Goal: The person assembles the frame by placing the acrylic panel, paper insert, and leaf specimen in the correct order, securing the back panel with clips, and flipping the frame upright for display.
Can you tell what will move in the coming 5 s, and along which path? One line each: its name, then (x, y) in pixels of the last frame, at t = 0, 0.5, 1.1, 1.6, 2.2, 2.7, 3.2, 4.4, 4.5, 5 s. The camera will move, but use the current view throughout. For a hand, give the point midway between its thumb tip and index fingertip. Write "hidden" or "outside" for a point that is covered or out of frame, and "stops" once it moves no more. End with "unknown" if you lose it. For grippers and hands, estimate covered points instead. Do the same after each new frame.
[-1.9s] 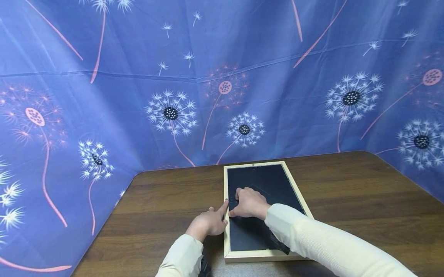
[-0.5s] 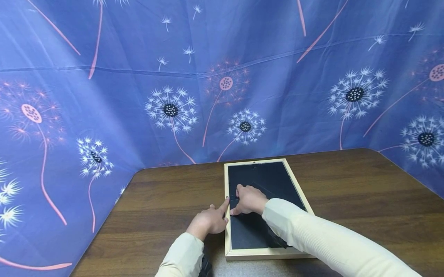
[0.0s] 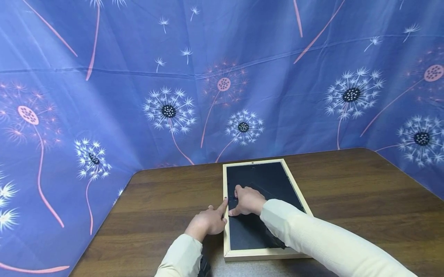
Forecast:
left hand: (231, 213) (230, 213) (231, 213) (231, 213) (231, 213) (231, 214) (231, 211) (231, 200) (232, 201) (235, 203)
right hand: (237, 208) (238, 209) (238, 209) (239, 207) (239, 209) (248, 204) (270, 185) (298, 186) (298, 187) (297, 189)

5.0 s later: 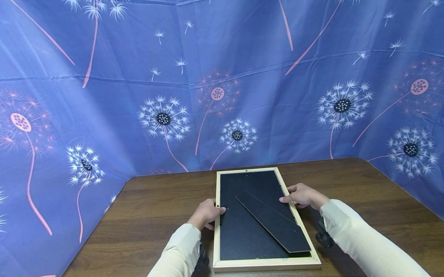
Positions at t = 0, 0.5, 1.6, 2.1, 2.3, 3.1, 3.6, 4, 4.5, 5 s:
wooden picture frame with leaves: (257, 213) (257, 213) (257, 196) (257, 187) (256, 182) (254, 171) (255, 171) (256, 172) (256, 172) (257, 162)
left hand: (226, 211) (227, 209) (223, 188) (222, 179) (220, 176) (217, 169) (215, 166) (209, 137) (213, 127) (219, 130)
right hand: (289, 197) (289, 196) (294, 175) (297, 162) (297, 159) (300, 150) (303, 153) (304, 154) (304, 155) (302, 148)

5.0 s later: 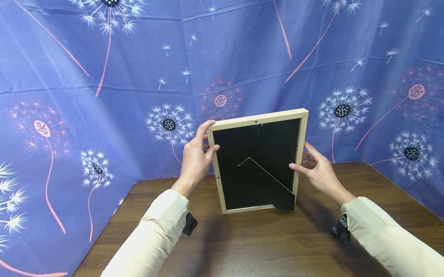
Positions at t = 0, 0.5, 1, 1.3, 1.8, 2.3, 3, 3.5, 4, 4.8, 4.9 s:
wooden picture frame with leaves: (257, 165) (256, 163) (256, 163) (257, 163) (257, 163) (259, 162) (264, 158) (267, 158) stops
left hand: (221, 134) (220, 134) (220, 133) (220, 134) (220, 134) (220, 136) (227, 142) (230, 148) (230, 152) (224, 154) (222, 155)
right hand: (302, 151) (309, 153) (292, 181) (284, 187) (284, 192) (285, 198) (284, 206) (282, 211) (280, 215) (310, 186) (320, 178)

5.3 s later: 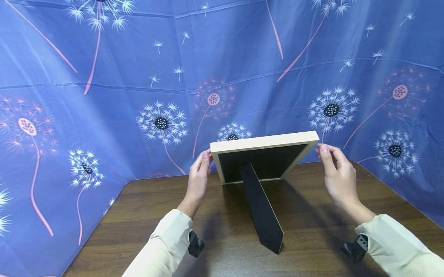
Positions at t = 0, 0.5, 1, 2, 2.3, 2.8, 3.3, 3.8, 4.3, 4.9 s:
wooden picture frame with leaves: (260, 158) (260, 159) (262, 158) (261, 160) (262, 160) (265, 161) (269, 163) (269, 163) (271, 163) (274, 164)
left hand: (213, 151) (216, 152) (221, 156) (223, 163) (225, 165) (233, 170) (240, 174) (238, 180) (245, 184) (253, 190)
right hand: (327, 147) (317, 136) (318, 136) (303, 140) (302, 138) (308, 136) (310, 133) (296, 137) (302, 135) (306, 133)

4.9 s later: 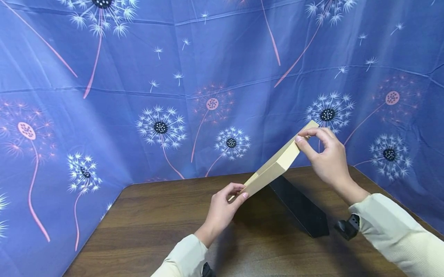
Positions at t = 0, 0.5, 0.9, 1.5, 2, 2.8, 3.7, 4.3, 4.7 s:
wooden picture frame with leaves: (273, 167) (272, 167) (272, 166) (272, 167) (271, 167) (265, 174) (262, 182) (262, 185) (263, 186)
left hand: (252, 193) (252, 195) (256, 197) (257, 198) (257, 199) (269, 208) (249, 199) (222, 186) (222, 186)
right hand: (303, 137) (297, 146) (301, 142) (298, 148) (293, 151) (305, 146) (308, 147) (310, 140) (311, 140)

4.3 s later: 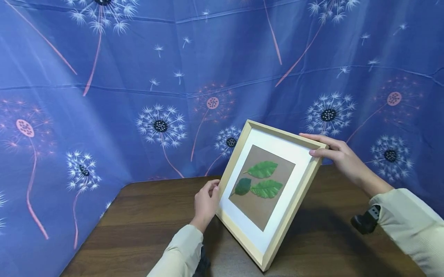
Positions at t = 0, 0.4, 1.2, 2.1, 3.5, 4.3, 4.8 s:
wooden picture frame with leaves: (262, 185) (263, 186) (263, 187) (264, 189) (257, 184) (252, 179) (252, 178)
left hand: (222, 186) (222, 186) (222, 192) (222, 192) (219, 196) (217, 198) (216, 199)
right hand: (311, 141) (312, 140) (314, 145) (318, 139) (303, 154) (294, 159) (296, 189)

